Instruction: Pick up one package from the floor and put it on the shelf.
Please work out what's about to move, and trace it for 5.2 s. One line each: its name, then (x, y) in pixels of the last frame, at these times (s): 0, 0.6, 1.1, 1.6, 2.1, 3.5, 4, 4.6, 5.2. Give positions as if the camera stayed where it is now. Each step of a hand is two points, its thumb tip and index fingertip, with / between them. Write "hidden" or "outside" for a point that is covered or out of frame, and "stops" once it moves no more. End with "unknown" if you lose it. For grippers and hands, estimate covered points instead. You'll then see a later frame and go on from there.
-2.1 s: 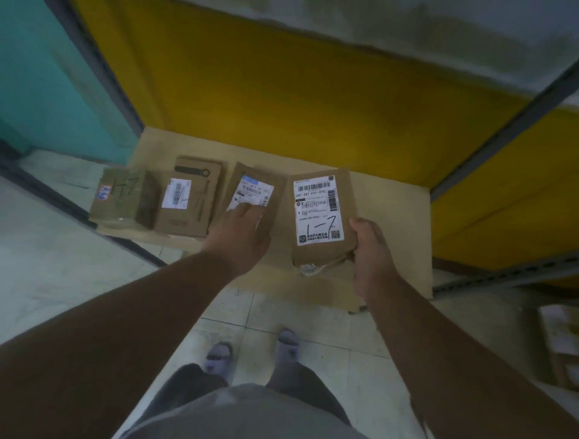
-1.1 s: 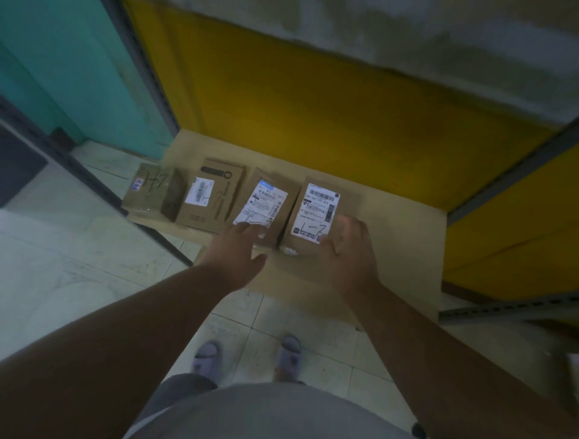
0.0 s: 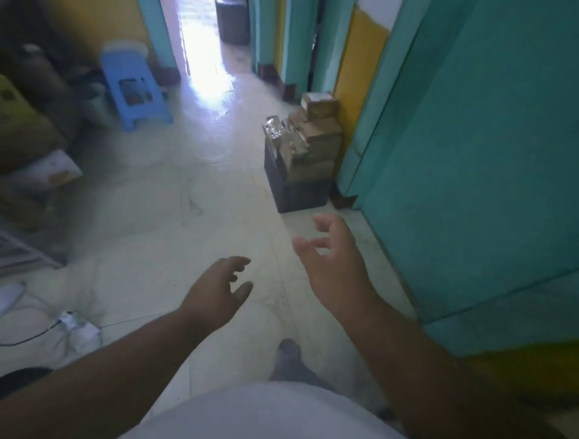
tape-wrapped package marked 1-6: (275, 129) (275, 129) (275, 129) (275, 129) (275, 128) (262, 97) (266, 31) (276, 28) (278, 55)
left hand: (249, 287)/(248, 263) (221, 130)/(219, 117) (264, 79)/(264, 73) (261, 84)/(266, 84) (262, 119)/(260, 124) (248, 74)/(252, 83) (250, 16)/(255, 23) (264, 14)/(267, 24) (275, 26)/(271, 47)
right hand: (294, 235)/(310, 213) (252, 71)/(262, 57) (289, 38)/(302, 30) (276, 45)/(288, 49) (276, 111)/(284, 113) (260, 76)/(275, 78) outside outside outside/(291, 8)

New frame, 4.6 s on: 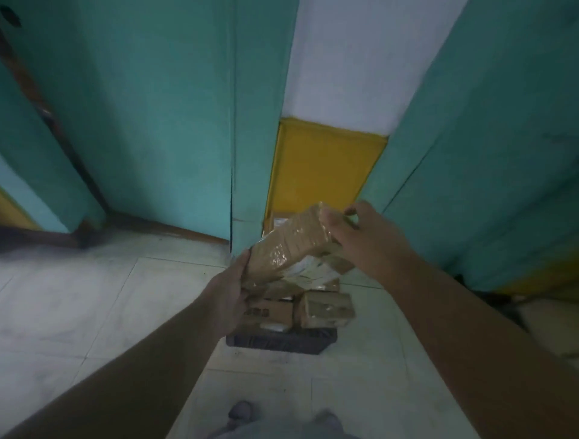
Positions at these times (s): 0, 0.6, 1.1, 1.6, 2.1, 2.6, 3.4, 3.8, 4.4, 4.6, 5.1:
tape-wrapped package marked 1-6: (294, 252) (478, 309) outside outside outside outside outside outside outside outside outside
left hand: (248, 253)/(263, 259) (418, 277)/(437, 306) outside outside outside outside outside outside outside outside outside
right hand: (323, 209)/(342, 212) (567, 273)/(557, 265) outside outside outside outside outside outside outside outside outside

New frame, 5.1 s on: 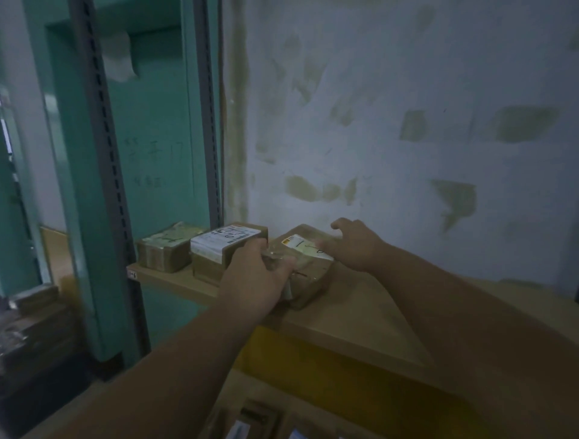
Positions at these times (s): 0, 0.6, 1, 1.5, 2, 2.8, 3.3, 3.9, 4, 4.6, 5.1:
tape-wrapped package marked 1-6: (301, 262) (306, 274) stops
brown box with red-yellow tape marked 1-7: (33, 298) (33, 298) (33, 298) (33, 298) (33, 298) (33, 298) (33, 298) (36, 293) (30, 292) outside outside
left hand: (292, 253)/(267, 235) (166, 295)/(152, 262) outside outside outside outside outside (16, 294)/(16, 296) (10, 291)/(8, 295) outside outside
right hand: (317, 242)/(332, 225) (123, 247)/(146, 208) outside outside outside outside outside/(6, 258) (28, 290)/(40, 291) (25, 289)/(36, 288) outside/(11, 281) outside

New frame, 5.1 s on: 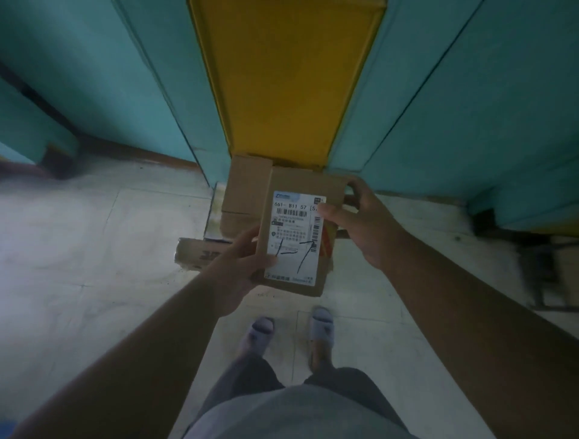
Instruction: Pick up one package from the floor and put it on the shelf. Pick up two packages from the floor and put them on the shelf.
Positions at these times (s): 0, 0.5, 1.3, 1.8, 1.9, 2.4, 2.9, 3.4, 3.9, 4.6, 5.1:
brown box with red-yellow tape marked 1-7: (299, 232) outside outside outside outside outside outside outside outside outside outside
left hand: (280, 262)/(288, 231) (548, 359)/(570, 308) outside outside outside outside outside outside outside outside outside
right hand: (317, 207)/(328, 183) outside outside outside outside outside outside outside outside outside outside

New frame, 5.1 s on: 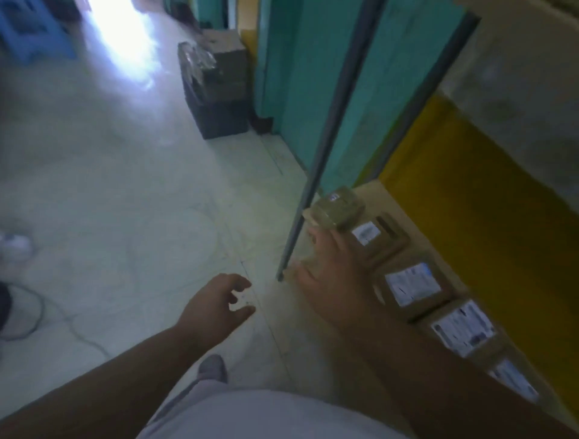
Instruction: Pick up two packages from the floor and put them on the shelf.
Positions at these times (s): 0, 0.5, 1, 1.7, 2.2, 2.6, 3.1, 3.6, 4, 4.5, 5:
flat box marked 1-8 with small corner sticker: (230, 56) (230, 56) (230, 56) (230, 56) (230, 56) (230, 56) (227, 56) (207, 19) (193, 12) (191, 21) (190, 26)
left hand: (252, 311)/(248, 288) (154, 164)/(146, 148) (68, 73)/(55, 64) outside (191, 8)/(191, 11) (210, 33)/(207, 40) (209, 39)/(209, 42) (189, 3)/outside outside (176, 8)/(178, 12) (176, 12)/(177, 16)
right hand: (296, 259)/(307, 230) (166, 93)/(176, 75) outside outside outside (227, 30)/(237, 31) (233, 40)/(243, 43) outside/(224, 14) outside (206, 24)/(215, 25) (204, 25)/(217, 29)

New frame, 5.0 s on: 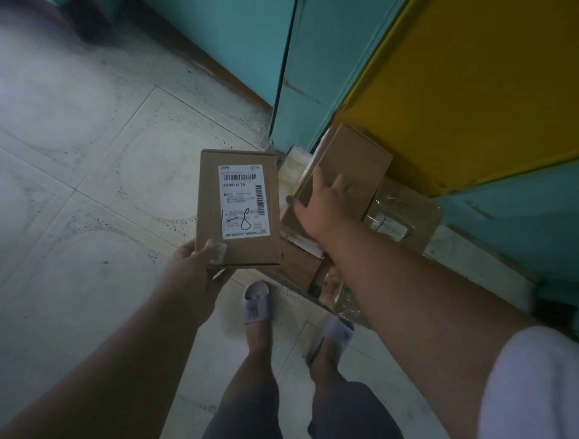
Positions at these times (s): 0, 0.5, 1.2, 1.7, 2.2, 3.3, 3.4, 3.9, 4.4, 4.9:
flat box marked 1-8 with small corner sticker: (239, 208) (252, 214) (300, 237) (536, 320) outside outside outside outside outside outside
flat box marked 1-8: (344, 177) (358, 175) (397, 218) outside hidden hidden outside outside outside outside
left hand: (216, 243)/(216, 237) (224, 246)/(225, 241) (286, 303)/(290, 272) outside/(523, 406) outside outside outside outside outside outside
right hand: (293, 196)/(318, 172) (313, 214)/(330, 183) (414, 283)/(452, 246) outside unknown

